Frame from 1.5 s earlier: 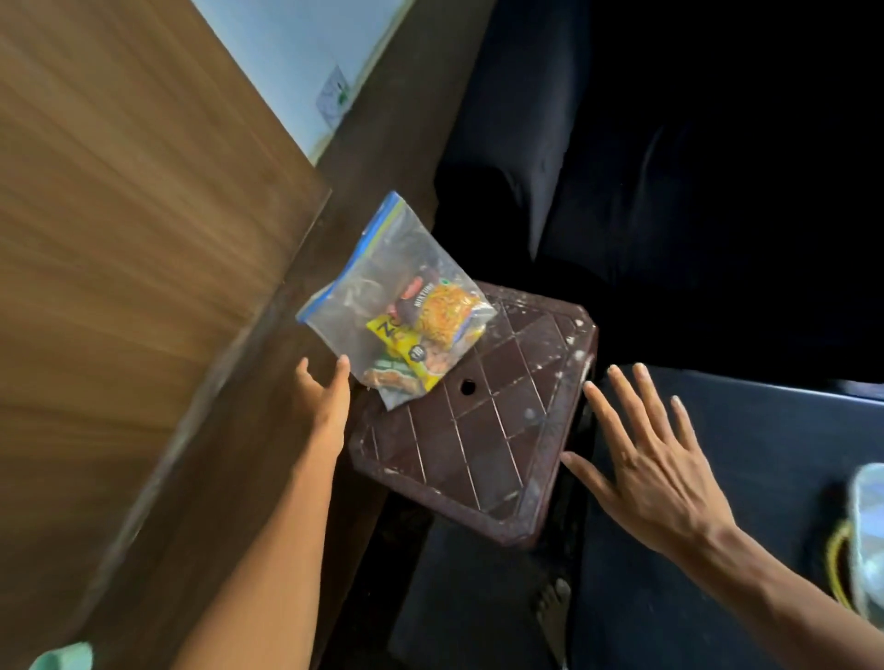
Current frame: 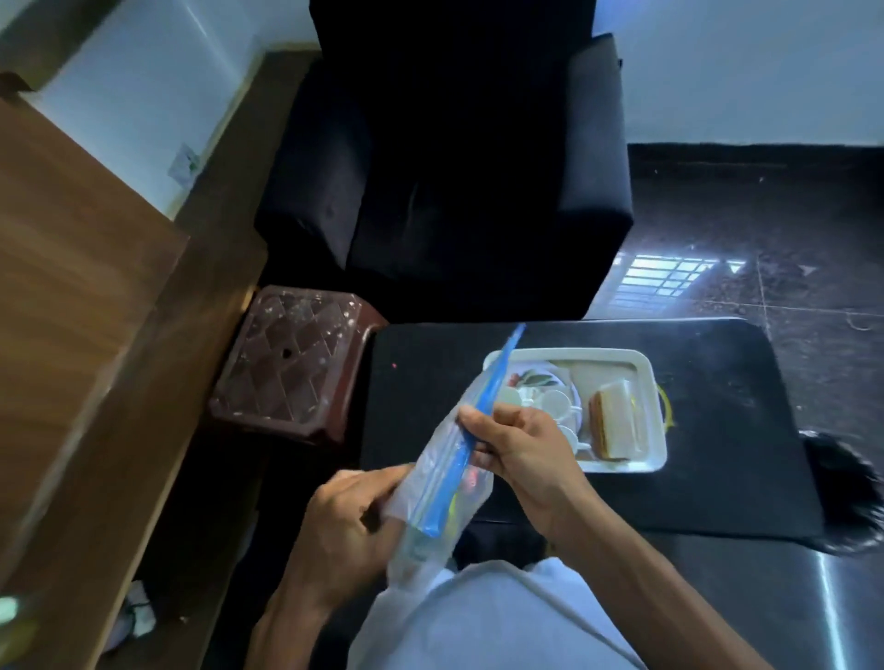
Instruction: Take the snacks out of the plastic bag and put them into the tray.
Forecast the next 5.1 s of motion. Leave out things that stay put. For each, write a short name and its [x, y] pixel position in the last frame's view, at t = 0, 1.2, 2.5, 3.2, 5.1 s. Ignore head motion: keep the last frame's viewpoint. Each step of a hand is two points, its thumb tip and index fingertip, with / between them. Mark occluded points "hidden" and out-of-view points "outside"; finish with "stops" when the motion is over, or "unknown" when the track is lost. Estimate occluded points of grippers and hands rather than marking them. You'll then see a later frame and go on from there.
clear zip bag with blue seal: [449, 470] [588, 471] [727, 401] [686, 441] hidden
yellow Zoff soya chunks packet: hidden hidden [772, 384] [674, 416] hidden
left hand: [407, 506]/[429, 469] [594, 415]/[605, 423] [736, 342]/[745, 374] [617, 376]/[642, 376] unknown
right hand: [459, 411]/[450, 428] [582, 461]/[591, 471] [882, 394]/outside [820, 480]/[851, 493] unknown

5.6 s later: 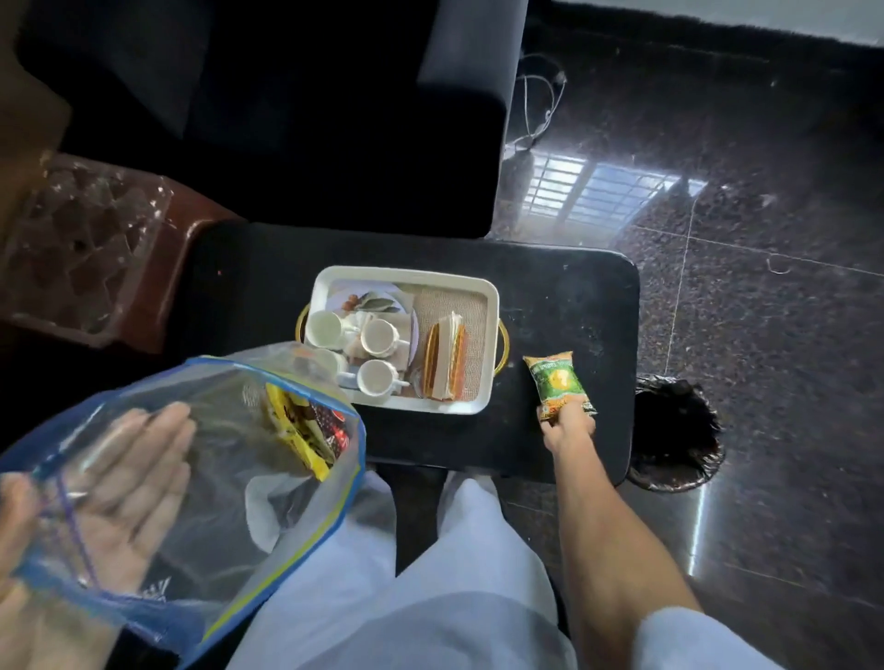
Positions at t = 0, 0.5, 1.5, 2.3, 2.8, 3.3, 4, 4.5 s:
clear zip bag with blue seal: hidden hidden [216, 496] hidden hidden [318, 459] [201, 522] [159, 484]
yellow Zoff soya chunks packet: hidden hidden [275, 491] hidden hidden [563, 356] stops
brown Haldiram's mixture packet: hidden hidden hidden hidden hidden [369, 414] [326, 461] [294, 496]

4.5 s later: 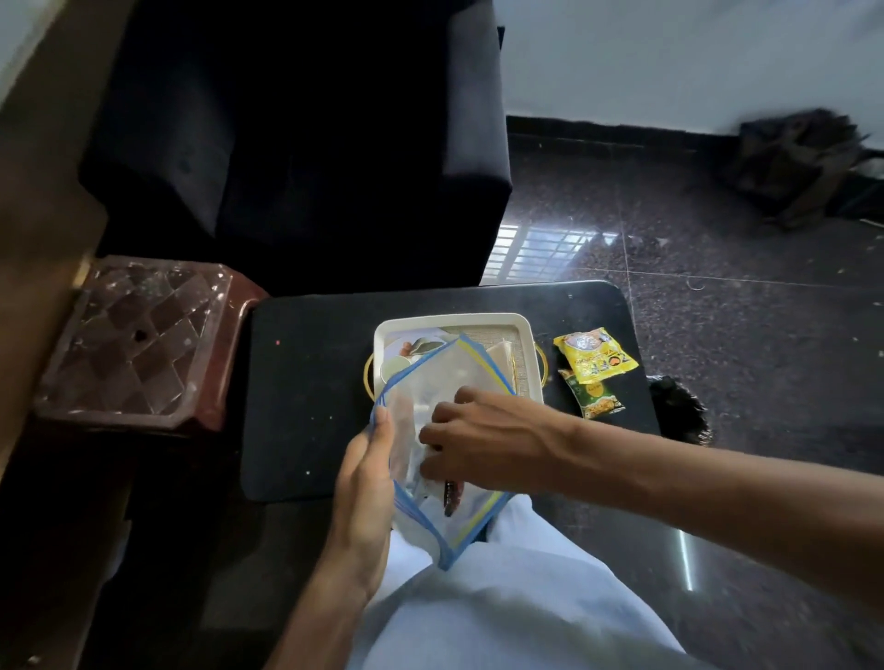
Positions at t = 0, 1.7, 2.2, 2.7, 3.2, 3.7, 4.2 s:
clear zip bag with blue seal: [445, 442] [522, 421] [449, 423] [453, 452] [528, 469] [693, 430] [746, 366]
brown Haldiram's mixture packet: [453, 490] [577, 333] stops
left hand: [386, 405]/[415, 405] [475, 380]/[482, 374] [320, 363]/[388, 371] [457, 516]/[420, 417] [530, 446]/[503, 412] [690, 425]/[661, 398] [697, 358]/[675, 355]
right hand: [445, 453]/[437, 463] [588, 333]/[591, 319] [505, 387]/[495, 380] [495, 436]/[483, 421] [534, 492]/[540, 505] [704, 475]/[711, 380] [745, 377]/[748, 349]

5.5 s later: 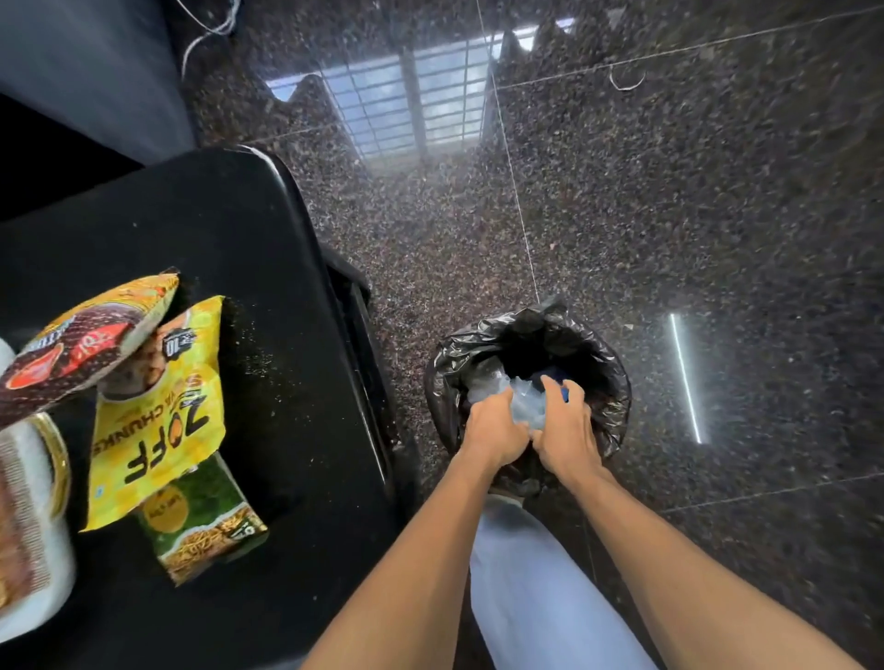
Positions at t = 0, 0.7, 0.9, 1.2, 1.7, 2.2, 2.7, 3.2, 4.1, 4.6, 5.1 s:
clear zip bag with blue seal: [514, 397] [506, 440] stops
yellow Zoff soya chunks packet: [156, 412] [156, 412] [156, 412] [156, 412] [156, 412] [156, 412] [156, 412] [156, 412] [156, 412] [155, 405] outside
brown Haldiram's mixture packet: [83, 345] [83, 345] [83, 345] [74, 344] [31, 311] outside outside outside outside stops
left hand: [519, 426]/[501, 393] [308, 524]/[330, 469] outside outside outside outside outside outside outside [63, 437]/[102, 378] outside
right hand: [539, 432]/[549, 376] [445, 405]/[445, 376] [211, 439]/[201, 410] outside/[74, 379] outside/[21, 318] outside outside outside outside [131, 427]/[234, 384] outside

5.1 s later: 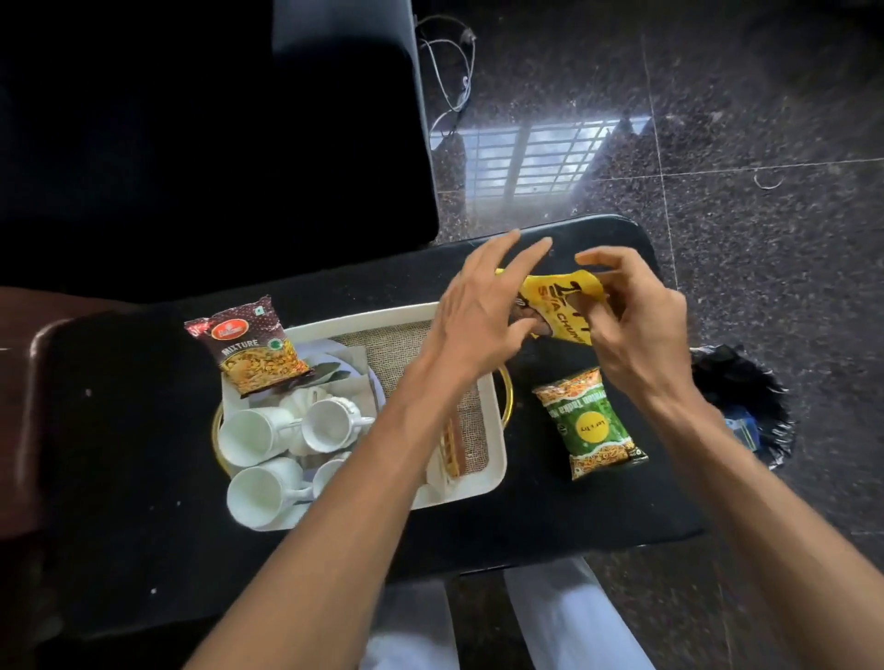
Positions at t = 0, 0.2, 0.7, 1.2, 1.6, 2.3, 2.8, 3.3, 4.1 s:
green snack packet: [588, 423] [588, 423] [588, 423] [588, 423] [588, 423] [588, 423] [596, 414] [523, 304] [432, 306]
yellow Zoff soya chunks packet: [555, 304] [505, 290] [345, 295] [348, 321] stops
left hand: [537, 324]/[540, 240] [465, 295]/[479, 261] [313, 321]/[306, 302] [303, 343]/[299, 329] [305, 347]/[291, 328] [522, 370]/[527, 348] [581, 409]/[569, 378] [501, 326]/[492, 282] [406, 321]/[406, 314]
right hand: [585, 298]/[580, 259] [510, 266]/[520, 216] [344, 313]/[368, 280] [350, 328]/[372, 302] [353, 328]/[386, 297] [607, 421]/[638, 402] [589, 437]/[612, 417] [522, 332]/[548, 264] [432, 312]/[448, 289]

